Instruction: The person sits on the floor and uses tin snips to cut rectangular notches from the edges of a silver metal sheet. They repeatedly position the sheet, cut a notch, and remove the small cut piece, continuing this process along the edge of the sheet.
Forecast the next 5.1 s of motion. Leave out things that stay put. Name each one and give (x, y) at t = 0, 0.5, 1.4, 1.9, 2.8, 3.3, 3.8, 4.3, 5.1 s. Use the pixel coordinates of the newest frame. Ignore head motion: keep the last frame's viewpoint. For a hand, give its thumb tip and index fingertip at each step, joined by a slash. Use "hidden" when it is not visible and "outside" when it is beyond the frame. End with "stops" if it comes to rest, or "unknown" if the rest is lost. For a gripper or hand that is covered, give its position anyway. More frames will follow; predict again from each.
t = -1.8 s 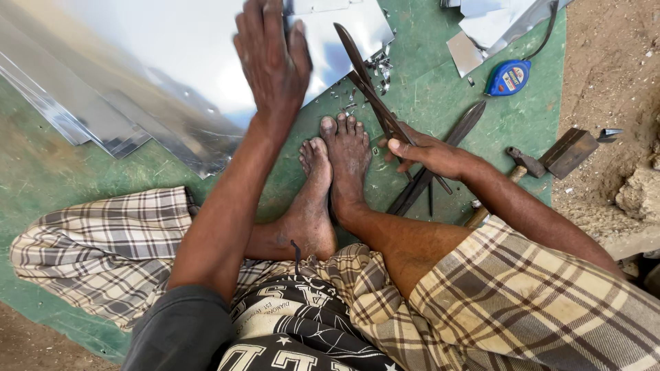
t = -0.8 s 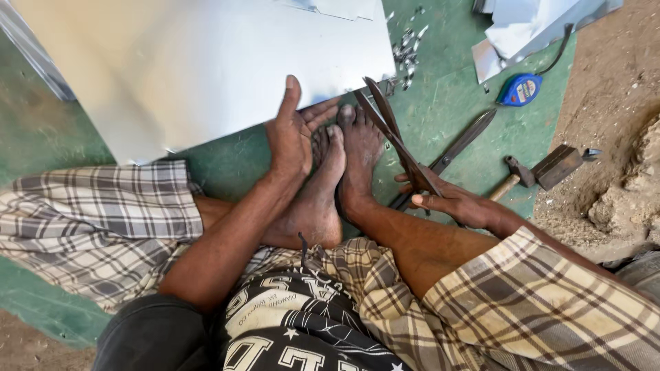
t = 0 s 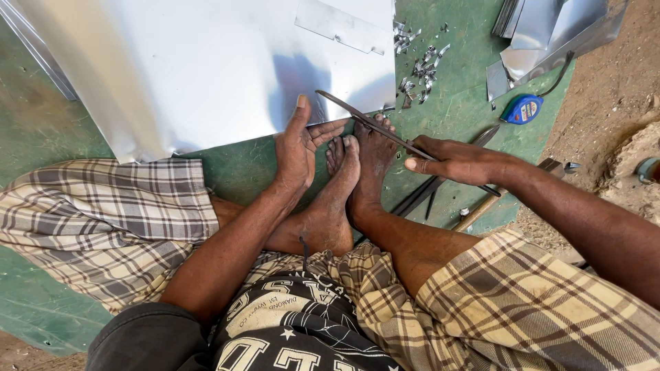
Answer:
large silver metal sheet: (222, 67) (222, 66) (279, 64) (302, 56) (281, 52) (286, 58) (137, 57) (155, 63) (179, 71)
long dark tin snips: (369, 123) (369, 123) (429, 130) (448, 101) (454, 88) (457, 134) (403, 125) (318, 122) (290, 122)
left hand: (300, 107)/(312, 98) (303, 106)/(323, 107) (394, 91)/(395, 89) (421, 83)/(416, 84) (412, 75)/(414, 74) (400, 84)/(404, 89) (146, 93)/(178, 103) (170, 90)/(204, 108) (169, 90)/(198, 111)
right hand: (408, 162)/(417, 151) (408, 169)/(420, 161) (418, 185)/(412, 152) (426, 156)/(430, 124) (431, 151)/(434, 126) (440, 193)/(422, 159) (419, 192)/(409, 150) (376, 152)/(362, 122) (354, 157)/(344, 123)

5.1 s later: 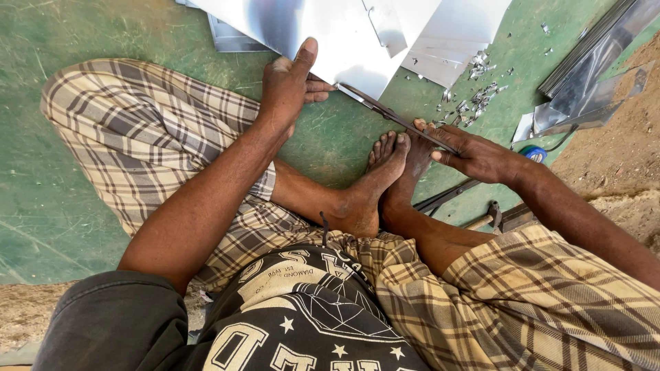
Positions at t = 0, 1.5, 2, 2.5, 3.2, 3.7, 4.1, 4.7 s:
large silver metal sheet: (320, 31) (318, 33) (317, 36) (320, 33) (368, 58) (420, 73) (435, 76) (435, 79)
long dark tin snips: (379, 109) (385, 109) (383, 109) (391, 112) (463, 161) (508, 181) (570, 211) (570, 211)
left hand: (309, 45)/(310, 70) (315, 49)/(321, 73) (315, 50)/(318, 75) (319, 51)/(321, 79) (423, 114)/(419, 110) (469, 115)/(462, 121) (477, 122)/(469, 131) (479, 132)/(470, 139)
right hand: (433, 157)/(423, 126) (427, 145)/(433, 128) (423, 149)/(425, 138) (419, 147)/(421, 127) (420, 183)/(416, 172) (450, 201)/(432, 204) (514, 159)/(503, 146) (521, 157)/(509, 148)

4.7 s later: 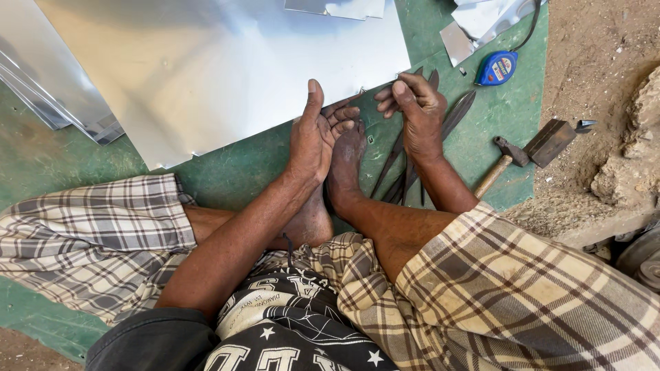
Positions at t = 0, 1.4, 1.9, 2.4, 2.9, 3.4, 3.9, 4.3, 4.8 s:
large silver metal sheet: (222, 67) (226, 72) (233, 74) (232, 72) (235, 68) (233, 72) (228, 68) (224, 58) (213, 42)
left hand: (310, 87)/(342, 96) (316, 89)/(346, 100) (324, 86)/(353, 97) (325, 88)/(354, 99) (325, 87)/(354, 99) (324, 89)/(354, 103) (322, 90)/(352, 107) (310, 87)/(332, 101) (324, 32)/outside
right hand: (399, 82)/(392, 79) (370, 93)/(366, 99) (374, 87)/(365, 85) (376, 90)/(368, 94) (377, 88)/(367, 86) (377, 93)/(366, 92) (369, 96)/(367, 92) (393, 83)/(382, 76) (375, 79)/(368, 76)

